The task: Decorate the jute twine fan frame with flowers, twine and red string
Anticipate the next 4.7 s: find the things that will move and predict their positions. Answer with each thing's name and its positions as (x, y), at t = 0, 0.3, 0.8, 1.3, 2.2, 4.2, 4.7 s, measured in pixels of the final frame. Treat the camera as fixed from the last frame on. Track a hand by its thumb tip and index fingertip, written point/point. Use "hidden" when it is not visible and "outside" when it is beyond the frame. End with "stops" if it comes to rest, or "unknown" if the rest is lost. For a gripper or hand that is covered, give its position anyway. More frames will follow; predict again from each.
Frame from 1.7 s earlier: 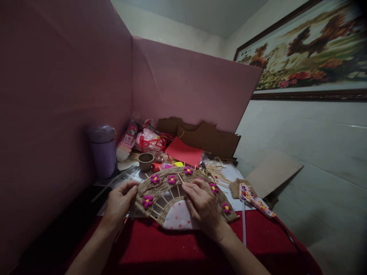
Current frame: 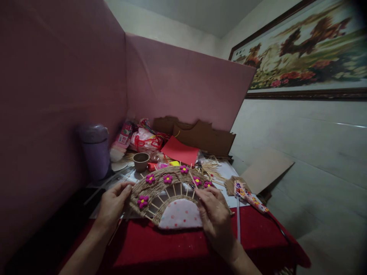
jute twine fan with flowers: (175, 199) (179, 197) (180, 197) (180, 197) (179, 195) (168, 158) (167, 158)
thin wooden stick: (193, 181) (238, 202) (266, 213) (318, 232) (206, 173) hidden hidden
left hand: (135, 187)/(134, 184) (134, 185)/(132, 182) (133, 183)/(130, 182) (133, 183)/(129, 182) (131, 190)/(134, 185) (160, 168)/(163, 159) (159, 166)/(161, 158)
right hand: (201, 202)/(194, 190) (231, 196)/(229, 185) unknown

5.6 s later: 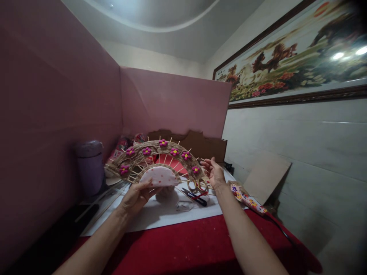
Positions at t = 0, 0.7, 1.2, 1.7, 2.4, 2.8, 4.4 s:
jute twine fan with flowers: (157, 165) (157, 165) (158, 165) (157, 164) (163, 172) (165, 175) (163, 169)
thin wooden stick: hidden (212, 160) (210, 159) (210, 160) (214, 162) (215, 163) (229, 157)
left hand: (153, 181)/(155, 172) (152, 180)/(154, 171) (152, 181)/(154, 172) (153, 181)/(154, 175) (155, 180)/(155, 172) (157, 180)/(161, 177) (157, 177)/(160, 174)
right hand: (212, 155)/(206, 160) (209, 161)/(208, 163) (205, 159)/(205, 163) (210, 157)/(207, 166) (211, 157)/(209, 164) (213, 157)/(211, 164) (216, 160)/(217, 154)

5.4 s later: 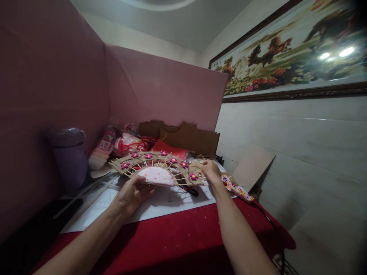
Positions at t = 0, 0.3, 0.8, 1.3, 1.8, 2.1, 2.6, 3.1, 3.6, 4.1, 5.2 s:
jute twine fan with flowers: (157, 168) (158, 168) (158, 167) (152, 166) (153, 167) (153, 168) (154, 166) (156, 166) (156, 164) (156, 156) (163, 178)
left hand: (147, 178)/(149, 174) (149, 180)/(150, 173) (150, 180)/(151, 171) (152, 176)/(155, 170) (159, 179)/(158, 170) (160, 179)/(158, 170) (160, 180)/(159, 174) (149, 173)/(154, 170) (145, 172)/(148, 166) (144, 169)/(145, 163) (152, 195)/(156, 205)
right hand: (204, 168)/(201, 165) (200, 162)/(199, 164) (179, 163)/(179, 162) (166, 184)/(162, 173) (167, 181)/(161, 173) (168, 181)/(162, 173) (168, 182)/(161, 174) (166, 180)/(161, 174) (170, 172)/(169, 166) (151, 198)/(164, 196) (155, 184)/(163, 187)

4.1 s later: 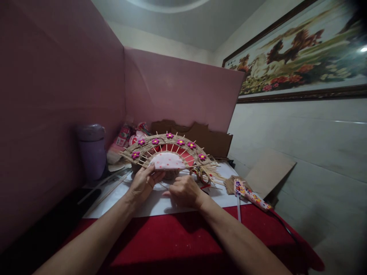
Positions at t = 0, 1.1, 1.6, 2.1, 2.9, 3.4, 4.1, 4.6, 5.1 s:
jute twine fan with flowers: (167, 154) (175, 174) (177, 171) (177, 167) (171, 165) stops
red ribbon string: (146, 142) (146, 142) (146, 142) (150, 142) (158, 103) (155, 96) (137, 120) (146, 128) (153, 147)
left hand: (157, 165)/(157, 160) (164, 191)/(167, 201) (144, 140)/(142, 140) (148, 138)/(146, 137) (162, 93)/(159, 95) (146, 96)/(142, 101) (130, 112)/(129, 110) (140, 122)/(139, 125) (146, 145)/(149, 150)
right hand: (162, 194)/(174, 194) (167, 181)/(174, 184) (172, 178)/(177, 184) (173, 178)/(176, 184) (163, 109)/(171, 99) (166, 89)/(169, 100) (174, 125)/(172, 124) (154, 139)/(152, 141) (164, 141)/(160, 138)

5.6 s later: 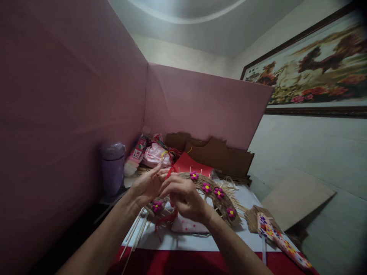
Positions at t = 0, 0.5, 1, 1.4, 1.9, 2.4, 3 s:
red ribbon string: (167, 191) (167, 199) (170, 203) (175, 206) stops
left hand: (164, 164)/(171, 171) (164, 180)/(165, 174) (173, 185)/(172, 176) (178, 191)/(177, 180) (177, 188)/(174, 180) (175, 187)/(172, 178) (176, 187)/(171, 179)
right hand: (174, 197)/(161, 202) (183, 181)/(179, 184) (176, 184)/(172, 193) (176, 189)/(176, 194) (175, 191)/(176, 196) (177, 189)/(176, 196) (177, 187)/(177, 195)

